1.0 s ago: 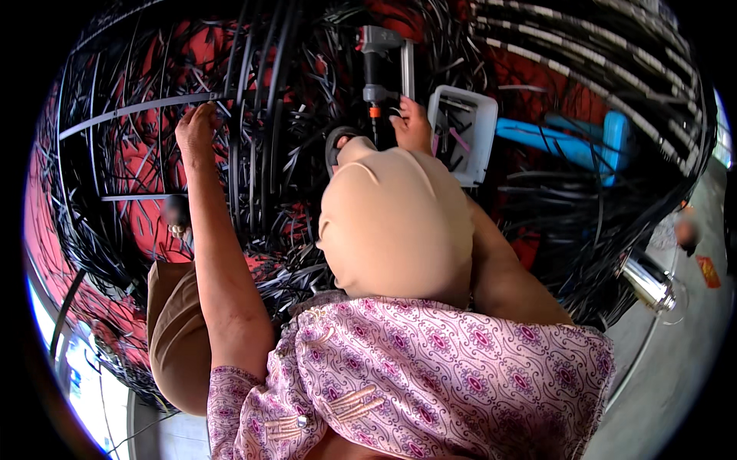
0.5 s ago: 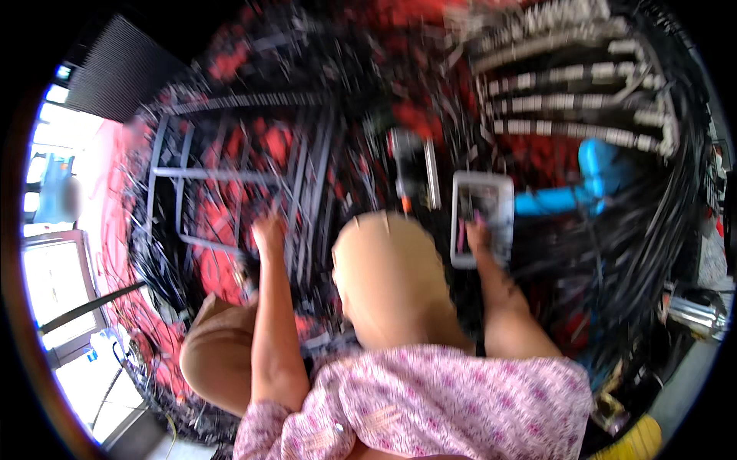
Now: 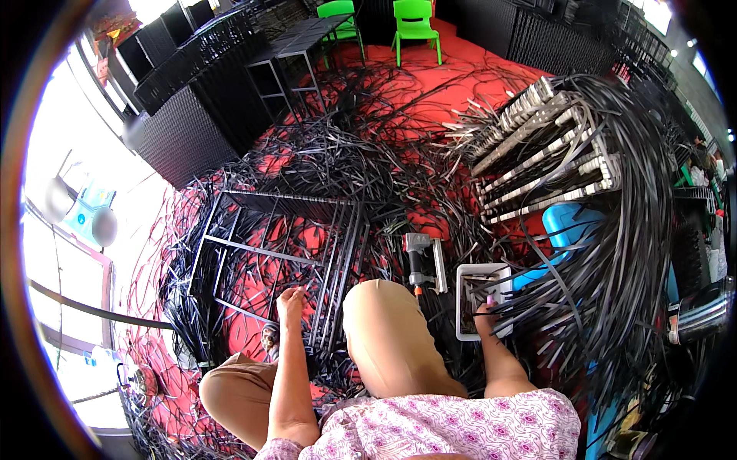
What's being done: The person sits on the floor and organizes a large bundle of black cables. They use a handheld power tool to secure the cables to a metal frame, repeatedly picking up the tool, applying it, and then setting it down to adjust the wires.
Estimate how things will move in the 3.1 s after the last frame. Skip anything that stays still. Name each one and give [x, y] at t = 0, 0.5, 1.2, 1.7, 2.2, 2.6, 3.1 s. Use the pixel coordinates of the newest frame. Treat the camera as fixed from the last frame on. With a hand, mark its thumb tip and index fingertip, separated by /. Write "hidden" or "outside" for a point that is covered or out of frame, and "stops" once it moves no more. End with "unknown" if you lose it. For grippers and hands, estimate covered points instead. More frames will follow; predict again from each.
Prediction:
pink-handled snips: [489, 301] [355, 225] [345, 235] [327, 265] [327, 267] [329, 262] [474, 320]
left hand: [302, 288]/[305, 293] [315, 244]/[332, 242] [312, 271]/[318, 279] [309, 262]/[315, 266] [310, 255]/[314, 260] [287, 250]/[294, 255] [296, 297]/[305, 306]
right hand: [486, 301]/[487, 302] [381, 229]/[369, 233] [347, 244]/[348, 242] [346, 278]/[342, 251] [345, 277]/[343, 258] [342, 276]/[345, 250] [464, 288]/[480, 290]

